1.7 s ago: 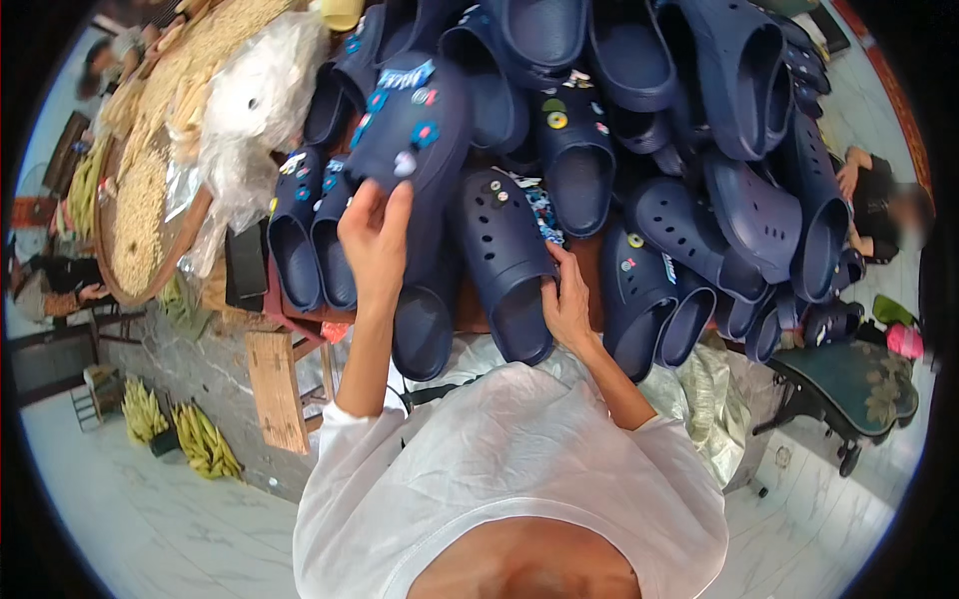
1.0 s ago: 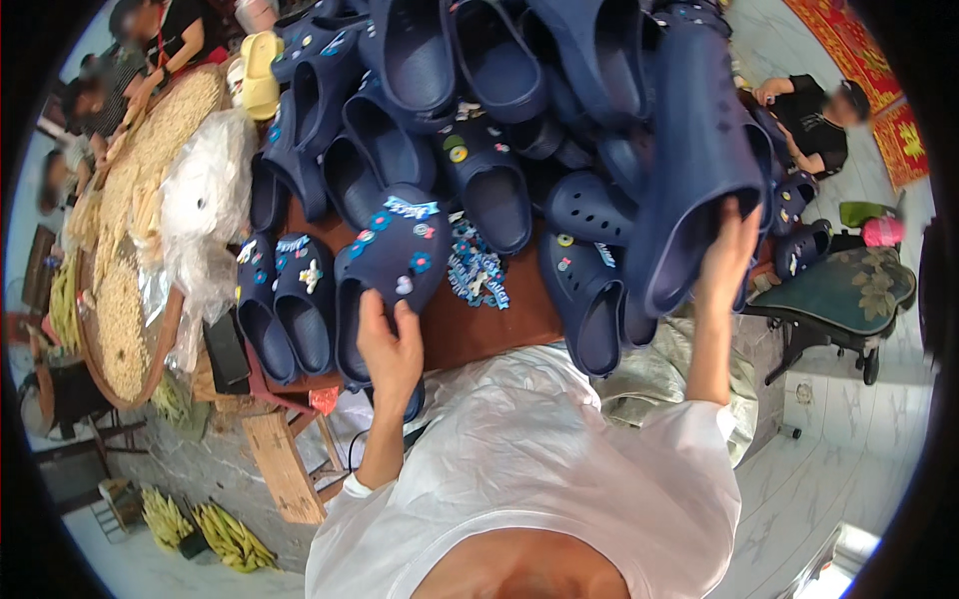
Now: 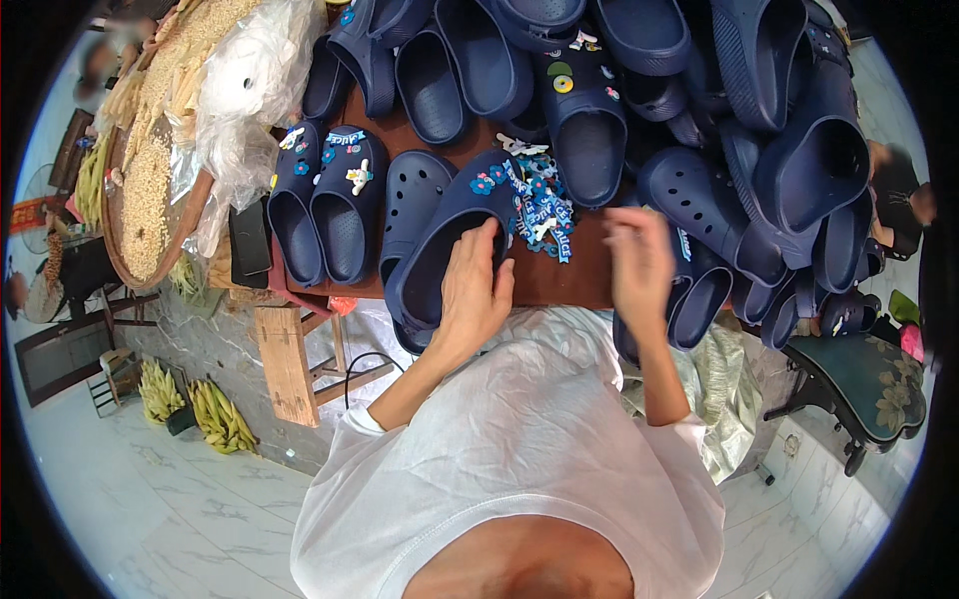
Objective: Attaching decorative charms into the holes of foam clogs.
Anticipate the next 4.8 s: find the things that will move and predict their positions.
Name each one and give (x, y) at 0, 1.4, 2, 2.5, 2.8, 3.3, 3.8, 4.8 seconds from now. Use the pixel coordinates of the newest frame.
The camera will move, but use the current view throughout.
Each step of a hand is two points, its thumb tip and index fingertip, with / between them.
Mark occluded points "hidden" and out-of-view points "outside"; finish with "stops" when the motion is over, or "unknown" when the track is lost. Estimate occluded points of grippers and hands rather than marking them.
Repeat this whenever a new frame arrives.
navy foam clog: (454, 240) (486, 290) (484, 279) stops
left hand: (504, 263)/(492, 219) (510, 217)/(494, 184) (497, 208)/(475, 189) (482, 199)/(472, 190) (497, 211)/(478, 194) (484, 215)/(479, 204) (487, 226)/(474, 217) (507, 171)/(497, 173)
right hand: (618, 230)/(613, 218) (507, 200)/(519, 192) (512, 213)/(527, 214) (511, 216)/(524, 210) (519, 235)/(534, 229) (532, 245)/(533, 238) (519, 258)/(530, 257) (580, 216)/(581, 216)

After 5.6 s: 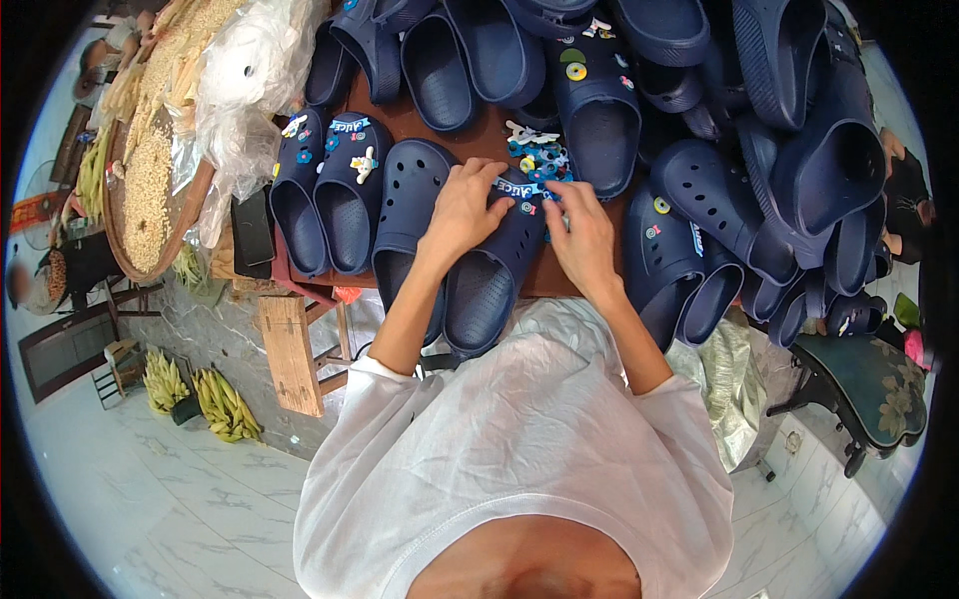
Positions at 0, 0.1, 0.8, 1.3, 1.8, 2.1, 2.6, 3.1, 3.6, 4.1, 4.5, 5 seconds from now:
navy foam clog: (493, 262) (491, 266) (493, 264) (493, 264) (493, 264) (492, 265) (492, 264) (487, 260) (486, 257) (531, 201) (718, 179) (880, 117)
plain navy foam clog: (409, 222) (409, 222) (409, 222) (409, 222) (409, 222) (409, 222) (409, 222) (409, 222) (414, 228) (416, 185) outside outside
blue Alice name charm: (515, 189) (513, 189) (521, 185) (542, 159) hidden hidden hidden hidden hidden hidden hidden hidden
round pink and blue charm: (527, 208) (527, 208) (527, 208) (527, 208) (529, 210) (534, 208) (544, 194) hidden hidden hidden hidden hidden
left hand: (504, 199)/(501, 167) (509, 199)/(504, 166) (503, 186)/(497, 173) (500, 182)/(503, 167) (499, 182)/(502, 163) (500, 184)/(505, 165) (494, 188)/(496, 166) (416, 246)/(419, 243) (441, 260)/(437, 254) (402, 222)/(403, 205) (659, 27)/outside unknown
right hand: (552, 204)/(555, 187) (525, 203)/(529, 176) (509, 196)/(521, 167) (539, 174)/(540, 166) (513, 213)/(538, 191) (518, 210)/(540, 191) (541, 204)/(548, 193) (527, 235)/(537, 209) (487, 323)/(510, 295) (519, 299)/(543, 253) (684, 284)/(713, 222) (880, 169)/(863, 173)

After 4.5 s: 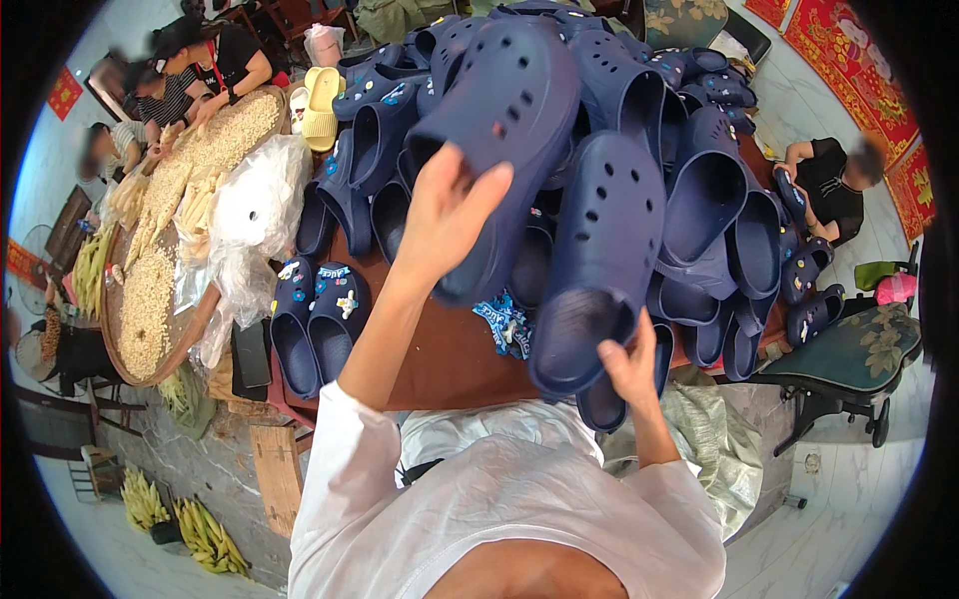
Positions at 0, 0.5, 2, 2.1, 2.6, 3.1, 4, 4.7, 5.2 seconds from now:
navy foam clog: (599, 258) (711, 133) (690, 117) stops
plain navy foam clog: (498, 135) (545, 82) (554, 117) stops
navy foam clog: (382, 135) (382, 135) (382, 135) (382, 135) (378, 133) (345, 272) (422, 355) (436, 370) (433, 377)
blue Alice name charm: hidden hidden hidden hidden hidden (351, 195) (423, 298) (433, 302) (436, 308)
blue flower charm: hidden hidden hidden hidden hidden (355, 222) (440, 343) stops
left hand: (507, 173)/(500, 128) (569, 43)/(566, 37) (422, 173)/(410, 148) (394, 186)/(375, 160) (383, 179)/(369, 169) (365, 348)/(348, 335) (418, 396)/(414, 386) (424, 327)/(415, 302) (442, 317)/(432, 292)
right hand: (597, 344)/(611, 291) (728, 174)/(722, 188) (533, 256)/(533, 236) (523, 292)/(522, 275) (530, 352)/(532, 335) (535, 348)/(533, 335) (475, 294)/(466, 270) (454, 309)/(448, 288) (455, 312)/(448, 292)

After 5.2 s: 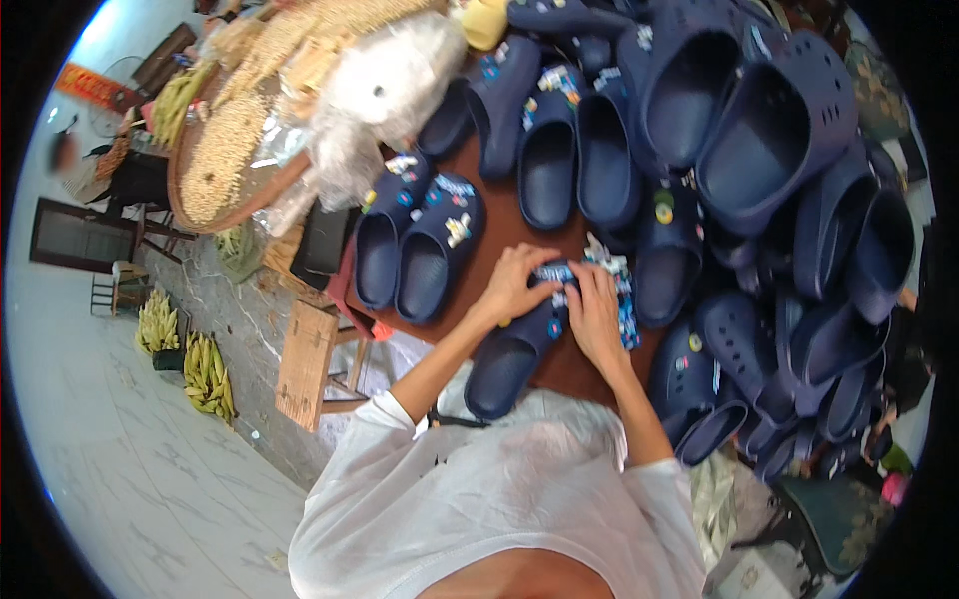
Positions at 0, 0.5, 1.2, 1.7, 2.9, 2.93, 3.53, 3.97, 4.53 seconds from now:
left hand: (554, 285)/(555, 253) (562, 279)/(559, 259) (548, 267)/(548, 261) (600, 265)/(600, 259) (522, 290)/(535, 279) (522, 289)/(534, 278) (513, 309)/(524, 294) (509, 312)/(521, 302) (508, 312)/(520, 305)
right hand: (572, 288)/(575, 264) (552, 303)/(585, 273) (560, 300)/(587, 276) (557, 299)/(568, 302) (588, 289)/(596, 293) (593, 289)/(600, 291) (549, 345)/(555, 315) (546, 333)/(551, 317) (543, 333)/(558, 322)

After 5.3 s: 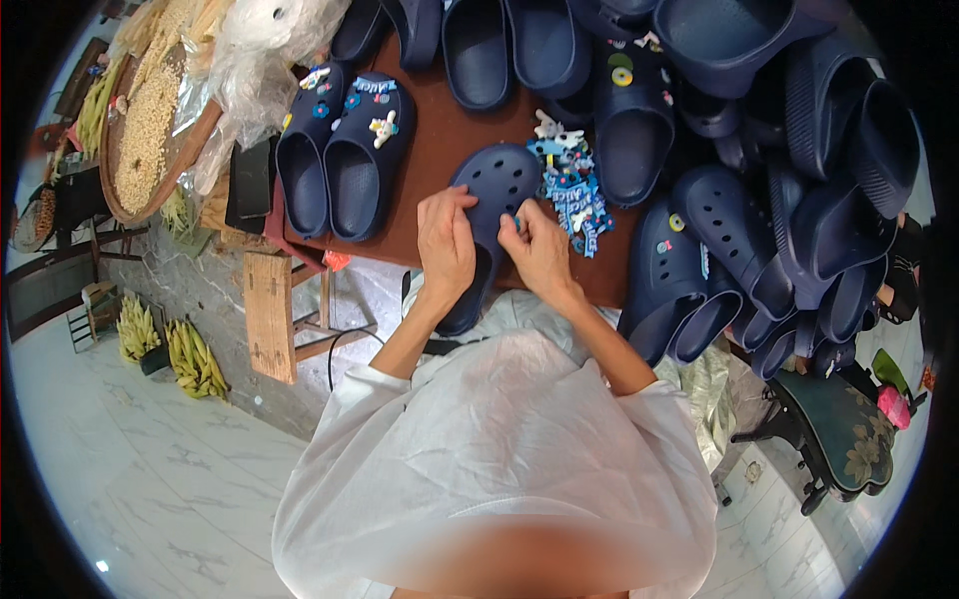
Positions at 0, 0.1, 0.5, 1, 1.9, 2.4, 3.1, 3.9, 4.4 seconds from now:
navy foam clog: (487, 228) (486, 232) (483, 236) (479, 239) (480, 240) (477, 252) (481, 239) stops
blue flower charm: (518, 223) (517, 228) (539, 211) (572, 177) hidden hidden hidden hidden hidden
small lilac heart charm: hidden hidden hidden (458, 200) (458, 200) (458, 199) (457, 199) (457, 191) (462, 179)
small yellow charm: hidden hidden hidden hidden (449, 218) (533, 137) hidden hidden hidden
left hand: (458, 211)/(469, 203) (457, 213)/(468, 205) (457, 214)/(467, 204) (459, 214)/(445, 197) (445, 212)/(439, 226) (534, 149)/(521, 148) (472, 194)/(437, 200) (460, 191)/(446, 196) (464, 187)/(458, 195)
right hand: (499, 222)/(521, 234) (499, 226)/(522, 236) (522, 214)/(545, 215) (569, 184)/(585, 177) (486, 263)/(505, 247) (488, 276)/(509, 262) (494, 276)/(509, 262) (487, 262)/(506, 235) (498, 259)/(517, 226)

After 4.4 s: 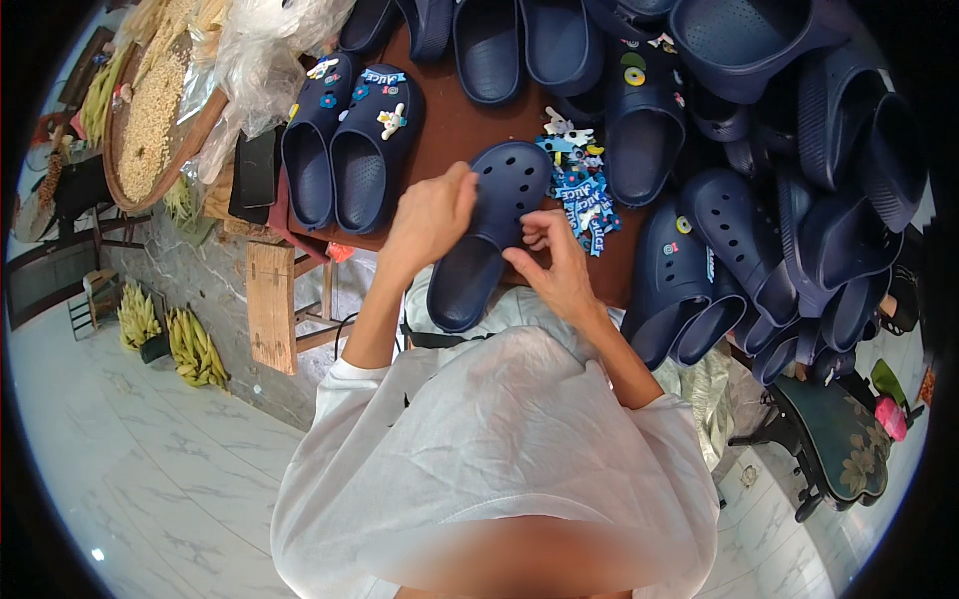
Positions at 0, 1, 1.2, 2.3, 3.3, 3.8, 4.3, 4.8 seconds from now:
plain navy foam clog: (752, 37) (752, 37) (752, 37) (752, 37) (752, 37) (649, 96) (663, 112) (670, 131)
left hand: (474, 179)/(467, 186) (530, 225)/(520, 213) (521, 251)/(514, 224) (451, 226)/(473, 198) (438, 76)/(415, 46) (417, 53)/(409, 31) (420, 59)/(410, 35) (492, 23)/(487, 11)
right hand: (506, 252)/(526, 220) (588, 175)/(596, 162) (587, 165)/(592, 151) (525, 215)/(525, 185) (568, 180)/(576, 153) (594, 167)/(650, 153) (607, 190)/(668, 165) (628, 215)/(687, 186)

